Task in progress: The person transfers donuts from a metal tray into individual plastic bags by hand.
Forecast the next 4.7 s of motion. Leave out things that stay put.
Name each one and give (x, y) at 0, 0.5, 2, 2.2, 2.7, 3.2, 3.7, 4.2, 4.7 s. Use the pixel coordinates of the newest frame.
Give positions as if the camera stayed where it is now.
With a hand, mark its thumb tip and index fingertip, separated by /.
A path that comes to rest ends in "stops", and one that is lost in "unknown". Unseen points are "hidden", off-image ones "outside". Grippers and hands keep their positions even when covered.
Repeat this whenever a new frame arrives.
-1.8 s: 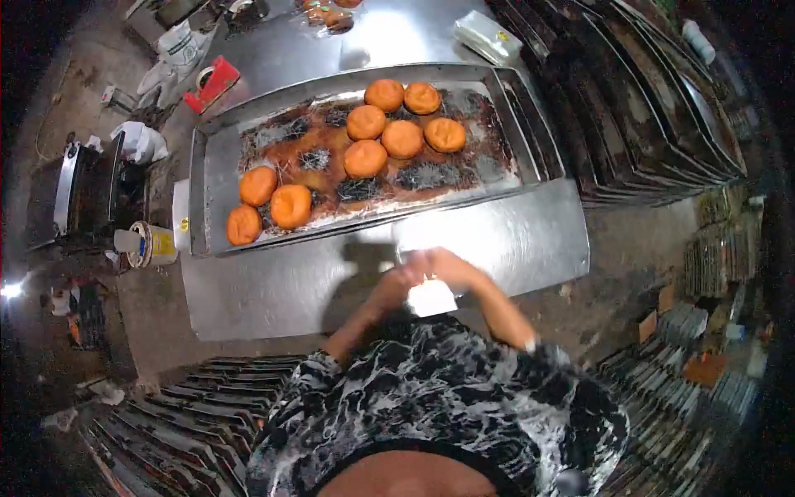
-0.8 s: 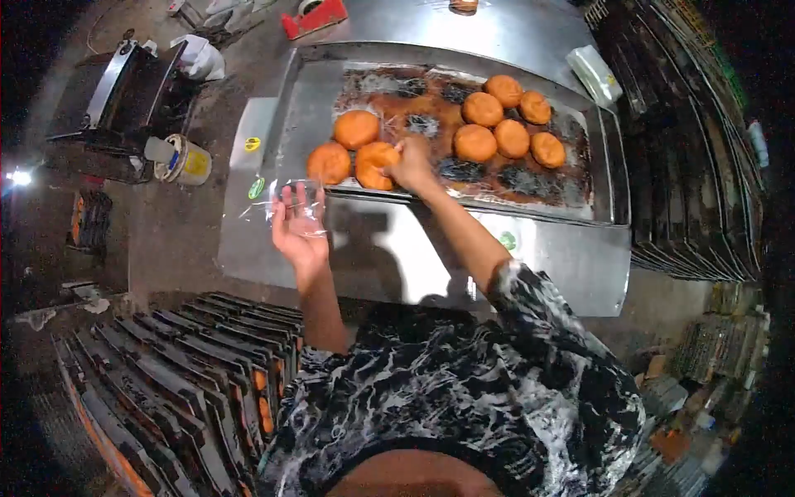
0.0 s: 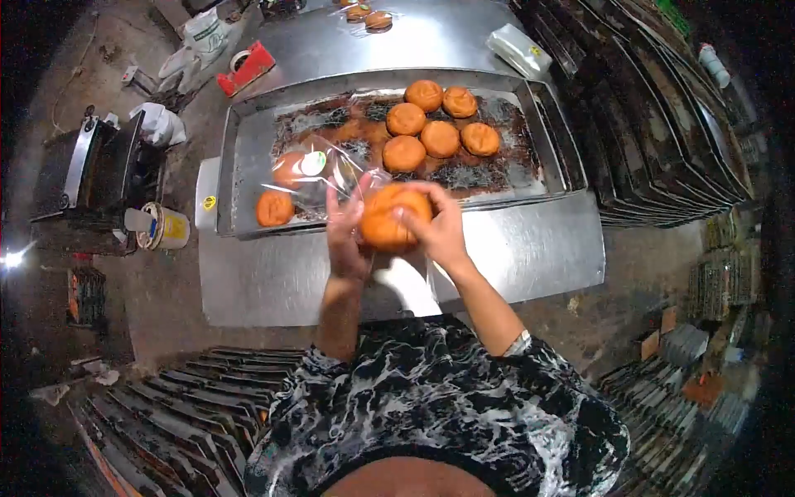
golden donut: (395, 216) (416, 207) hidden hidden hidden hidden hidden hidden hidden
golden donut: (440, 138) (440, 138) (440, 138) (440, 138) (440, 138) (372, 205) (434, 197) hidden hidden
clear plastic bag with green label: (333, 180) (369, 187) hidden hidden hidden hidden hidden hidden hidden
clear plastic bag with green label: (448, 262) (448, 262) (448, 262) (458, 273) (407, 219) (326, 203) (423, 196) hidden hidden
clear plastic bag with green label: hidden hidden hidden hidden hidden hidden hidden (477, 255) (506, 216)
left hand: (365, 213)/(336, 180) (417, 219)/(387, 184) (456, 280)/(457, 278) (474, 284)/(471, 279) (410, 222)/(411, 209) (322, 212)/(314, 199) (446, 258)/(445, 243) (475, 255)/(474, 255) (524, 244)/(521, 231)
right hand: (400, 208)/(409, 187) (428, 204)/(449, 181) (455, 304)/(451, 292) (478, 288)/(478, 273) (437, 229)/(422, 211) (386, 213)/(382, 186) (453, 185)/(457, 175) (478, 283)/(473, 280) (529, 217)/(514, 212)

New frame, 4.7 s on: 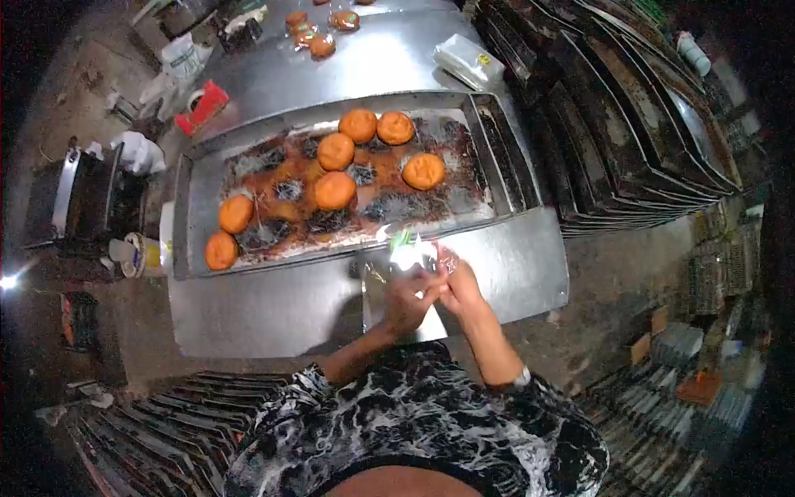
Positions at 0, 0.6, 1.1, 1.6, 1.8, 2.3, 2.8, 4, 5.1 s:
golden donut: (422, 171) (354, 208) (312, 246) hidden hidden hidden hidden hidden hidden
golden donut: (334, 191) (334, 191) (334, 191) (334, 191) (334, 191) (334, 191) (326, 197) (312, 51) (312, 51)
golden donut: (335, 152) (335, 152) (335, 152) (335, 152) (335, 152) (335, 152) (335, 152) (335, 152) (290, 195)
golden donut: (358, 125) (358, 125) (358, 125) (358, 125) (358, 125) (358, 125) (358, 125) (358, 125) (332, 177)
clear plastic bag with green label: (412, 255) (254, 261) (301, 242) hidden hidden hidden hidden hidden hidden
clear plastic bag with green label: hidden hidden hidden hidden (379, 289) (386, 206) (247, 256) (312, 55) (312, 55)
clear plastic bag with green label: hidden hidden hidden hidden hidden hidden hidden (366, 284) (226, 278)
left hand: (432, 284)/(429, 270) (245, 268)/(246, 256) (320, 258)/(338, 245) (388, 309)/(388, 308) (396, 306)/(397, 307) (371, 278)/(363, 262) (216, 267)/(214, 254) (358, 296)/(364, 294) (199, 280)/(204, 264)
right hand: (439, 253)/(427, 248) (357, 226)/(358, 197) (335, 269)/(345, 243) (379, 314)/(372, 291) (389, 327)/(388, 312) (385, 230)/(355, 218) (309, 224)/(308, 199) (359, 326)/(361, 311) (323, 191)/(311, 161)

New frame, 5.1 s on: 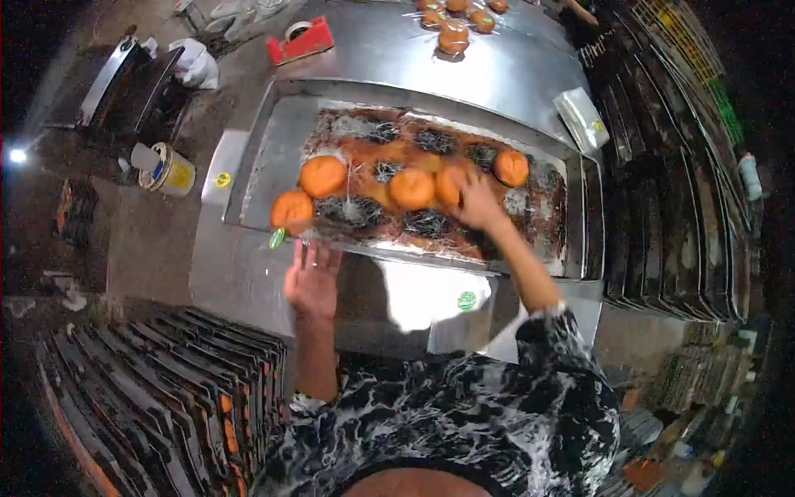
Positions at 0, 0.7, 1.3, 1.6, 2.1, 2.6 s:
golden donut: (411, 188) (386, 232) (386, 232) (386, 232) (386, 232) (413, 238)
golden donut: (453, 185) (433, 258) (539, 64) stops
clear plastic bag with green label: (302, 251) (414, 237) (539, 64) stops
clear plastic bag with green label: (460, 318) (469, 327) (475, 332) (478, 326) (429, 247) (373, 216)
left hand: (299, 258)/(302, 236) (476, 297)/(486, 287) (491, 345)/(491, 343) (502, 351)/(499, 344) (430, 266)/(429, 238) (375, 240)/(369, 218)
right hand: (456, 203)/(457, 167) (477, 300)/(508, 265) (490, 362)/(487, 363) (503, 349)/(501, 350) (474, 263)/(453, 249) (432, 283)/(440, 250)

